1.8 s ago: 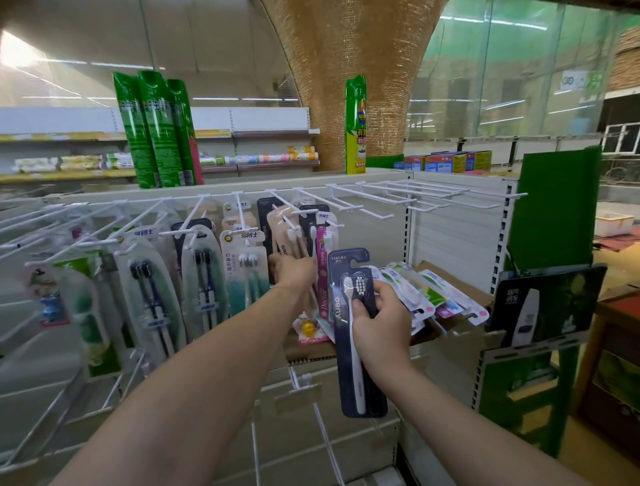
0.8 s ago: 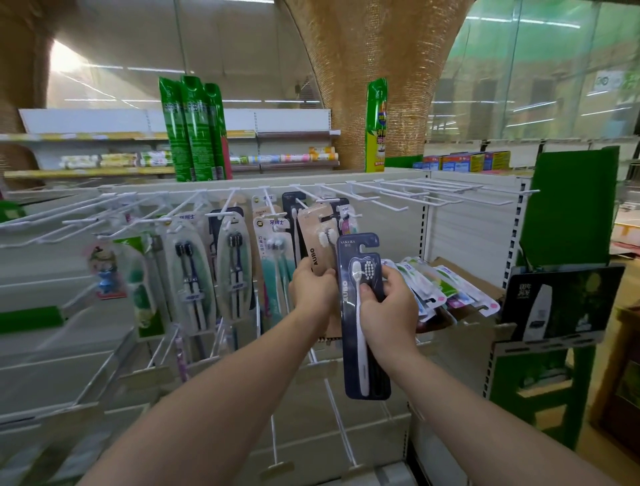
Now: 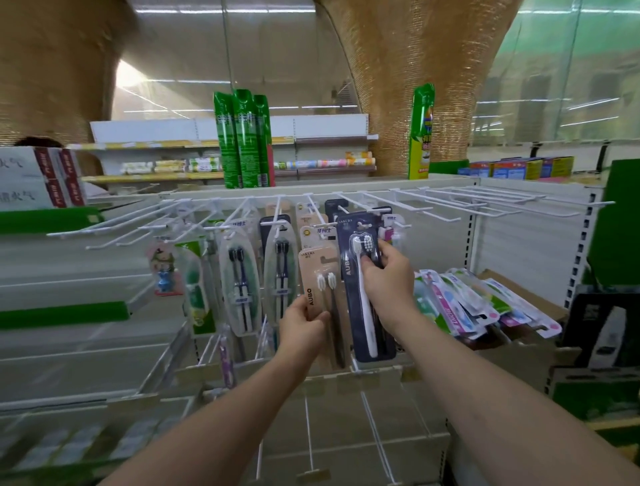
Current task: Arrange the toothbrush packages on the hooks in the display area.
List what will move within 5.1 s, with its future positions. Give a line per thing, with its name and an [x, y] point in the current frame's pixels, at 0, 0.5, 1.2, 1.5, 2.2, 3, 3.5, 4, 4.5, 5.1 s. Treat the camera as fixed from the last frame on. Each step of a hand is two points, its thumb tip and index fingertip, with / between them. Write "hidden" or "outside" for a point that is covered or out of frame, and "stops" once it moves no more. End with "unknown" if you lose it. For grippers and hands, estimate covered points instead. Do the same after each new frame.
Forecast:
dark navy toothbrush package: [366, 287] [362, 273] [361, 265] stops
beige AUBO toothbrush package: [326, 309] [323, 309] [280, 317] [235, 318] [94, 332] [86, 318] [80, 322] [93, 330] [227, 321] [348, 305]
pink cartoon kids' toothbrush package: [165, 269] [165, 269] [165, 269] [165, 269] [157, 265] [163, 260] [158, 285] [165, 300] [283, 306] [411, 294]
left hand: [324, 315]/[327, 299] [320, 314]/[324, 299] [281, 322]/[285, 313] [235, 319]/[240, 308] [94, 332]/[101, 319] [85, 316]/[92, 310] [80, 322]/[87, 317] [95, 332]/[102, 323] [227, 322]/[235, 315] [348, 305]/[352, 302]
right hand: [362, 255]/[360, 239] [360, 248]/[371, 234] [326, 277]/[330, 269] [279, 282]/[281, 276] [128, 294]/[142, 278] [153, 266]/[150, 265] [147, 286]/[144, 280] [160, 297]/[149, 303] [298, 302]/[284, 310] [439, 295]/[432, 298]

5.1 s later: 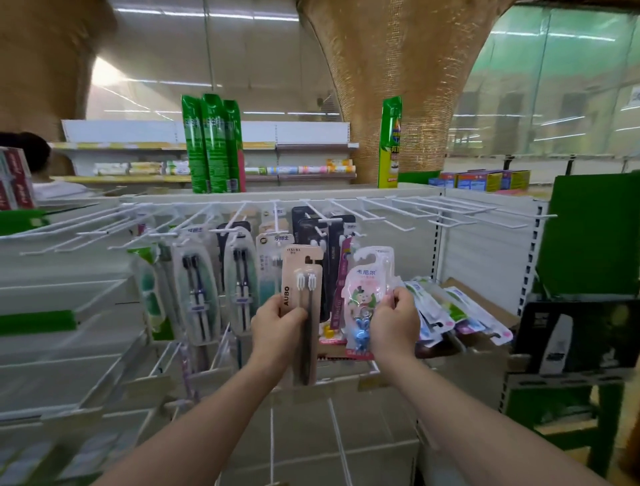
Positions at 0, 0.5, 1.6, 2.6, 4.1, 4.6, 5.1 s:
beige AUBO toothbrush package: [301, 314] [312, 308] [315, 303] [292, 313] [26, 344] [87, 337] [175, 325]
pink cartoon kids' toothbrush package: [367, 303] [394, 283] [390, 265] stops
purple Doctor toothbrush package: [343, 276] [343, 276] [343, 276] [334, 306] [90, 278] [95, 291] [95, 291]
left hand: [301, 314]/[305, 311] [312, 306]/[315, 300] [315, 299]/[318, 294] [290, 313]/[293, 308] [23, 345]/[30, 339] [88, 334]/[92, 330] [174, 324]/[183, 322]
right hand: [391, 303]/[384, 307] [416, 282]/[409, 276] [344, 256]/[359, 251] [329, 286]/[329, 285] [80, 276]/[105, 271] [136, 305]/[146, 293] [227, 296]/[235, 290]

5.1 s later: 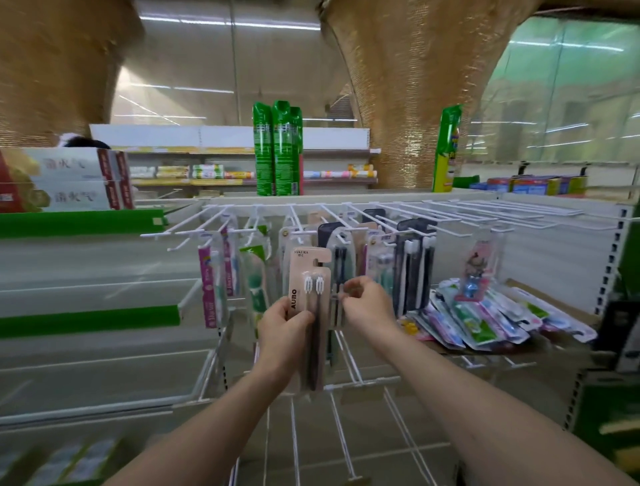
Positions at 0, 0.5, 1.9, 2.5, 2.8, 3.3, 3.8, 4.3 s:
beige AUBO toothbrush package: [309, 318] [332, 313] [327, 316] [349, 319] [347, 317] [347, 312] [336, 311] [329, 315]
teal and white toothbrush package: [381, 266] [381, 284] [378, 294] [422, 295] [416, 289] [413, 275] stops
purple Doctor toothbrush package: [368, 279] [368, 279] [368, 279] [368, 279] [368, 279] [368, 279] [371, 279] [389, 301]
left hand: [314, 317]/[312, 316] [332, 313]/[337, 306] [327, 312]/[331, 307] [351, 314]/[354, 309] [349, 315]/[352, 309] [347, 307]/[352, 302] [335, 305]/[339, 303] [330, 313]/[334, 307]
right hand: [341, 292]/[344, 286] [368, 280]/[391, 267] [383, 283]/[382, 284] [428, 282]/[419, 278] [423, 274]/[411, 266] [408, 264]/[408, 257] [372, 266]/[375, 263] [388, 281]/[387, 282]

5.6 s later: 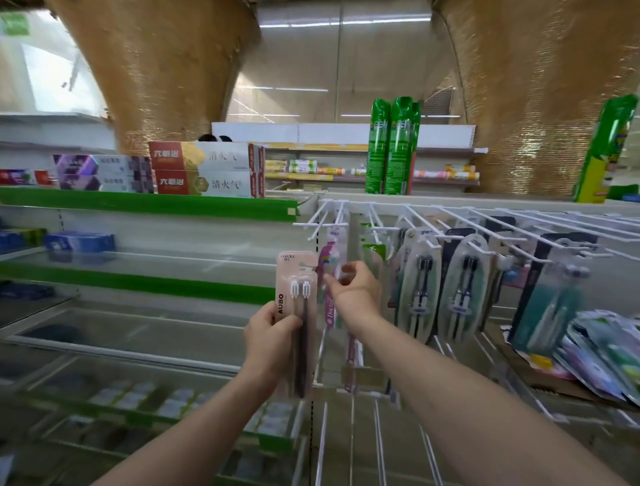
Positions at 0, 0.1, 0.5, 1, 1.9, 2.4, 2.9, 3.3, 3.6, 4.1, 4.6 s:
beige AUBO toothbrush package: [297, 325] [304, 327] [347, 327] [362, 326] [413, 334] [405, 328] [390, 322] [378, 318] [375, 319] [380, 325] [399, 330]
clear oval twin toothbrush package: [419, 287] [419, 287] [419, 287] [412, 293] [493, 317] [481, 293] [491, 276] stops
teal and white toothbrush package: hidden hidden hidden hidden [512, 271] [512, 271] [512, 271] [462, 273] [446, 281] [454, 299] [479, 318]
left hand: [295, 326]/[300, 318] [305, 327]/[309, 321] [347, 324]/[351, 319] [362, 324]/[366, 319] [413, 332]/[414, 330] [404, 324]/[407, 323] [391, 317]/[396, 311] [376, 317]/[381, 307] [374, 318]/[380, 311] [379, 322]/[384, 317] [398, 327]/[402, 325]
right hand: [327, 270]/[341, 269] [339, 280]/[352, 280] [417, 271]/[445, 270] [416, 277]/[428, 275] [491, 297]/[488, 294] [477, 289]/[481, 288] [428, 280]/[438, 282] [405, 279]/[426, 277] [417, 283]/[419, 284] [441, 299]/[434, 287] [471, 297]/[458, 292]

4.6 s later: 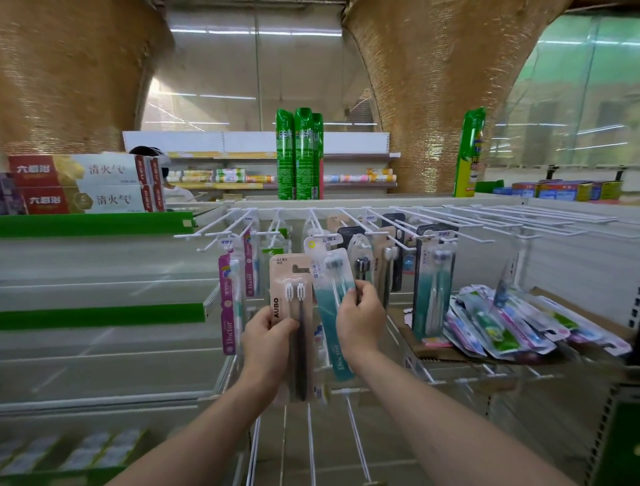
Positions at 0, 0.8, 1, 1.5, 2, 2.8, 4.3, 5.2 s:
beige AUBO toothbrush package: [293, 328] [363, 331] [363, 331] [360, 326] [311, 324] [264, 317] [356, 323] [478, 307]
teal and white toothbrush package: [335, 306] [455, 299] [448, 295] [441, 284] [440, 278] stops
pink cartoon kids' toothbrush package: hidden [350, 260] [350, 260] [350, 260] [350, 260] [304, 267] [401, 301] [547, 276]
left hand: [292, 325]/[295, 322] [361, 327]/[366, 329] [362, 328]/[364, 330] [360, 321]/[362, 320] [310, 322]/[316, 315] [262, 315]/[266, 309] [359, 319]/[356, 322] [478, 304]/[477, 303]
right hand: [355, 288]/[345, 285] [454, 270]/[448, 291] [445, 265]/[440, 284] [451, 272]/[455, 285] [350, 287]/[348, 297] [310, 277]/[318, 275] [390, 312]/[394, 302] [533, 279]/[537, 272]

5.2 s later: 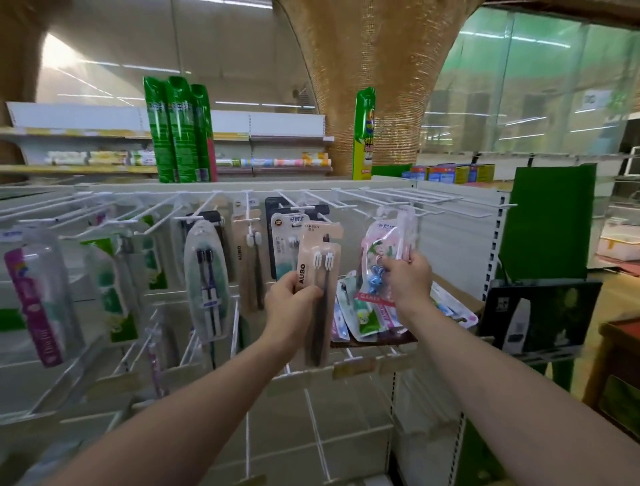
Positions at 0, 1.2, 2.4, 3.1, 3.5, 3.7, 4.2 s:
beige AUBO toothbrush package: [317, 294] [222, 312] [127, 321] [64, 331] [89, 328] [95, 326] [111, 316]
clear oval twin toothbrush package: [207, 281] [207, 281] [175, 297] [135, 296] [129, 284] stops
clear oval twin toothbrush package: hidden hidden hidden [140, 272] [140, 272] [154, 278] [124, 296]
teal and white toothbrush package: [288, 246] [288, 272] stops
pink cartoon kids' toothbrush package: [385, 259] [364, 257] stops
left hand: [317, 290]/[317, 290] [222, 308]/[223, 309] [128, 313]/[132, 317] [67, 321]/[68, 325] [89, 322]/[88, 326] [94, 321]/[97, 320] [110, 312]/[114, 311]
right hand: [381, 262]/[385, 255] [285, 271]/[298, 272] [194, 293]/[196, 286] [161, 278]/[170, 270] [203, 266]/[235, 257] [204, 265]/[230, 259] [205, 282]/[199, 280]

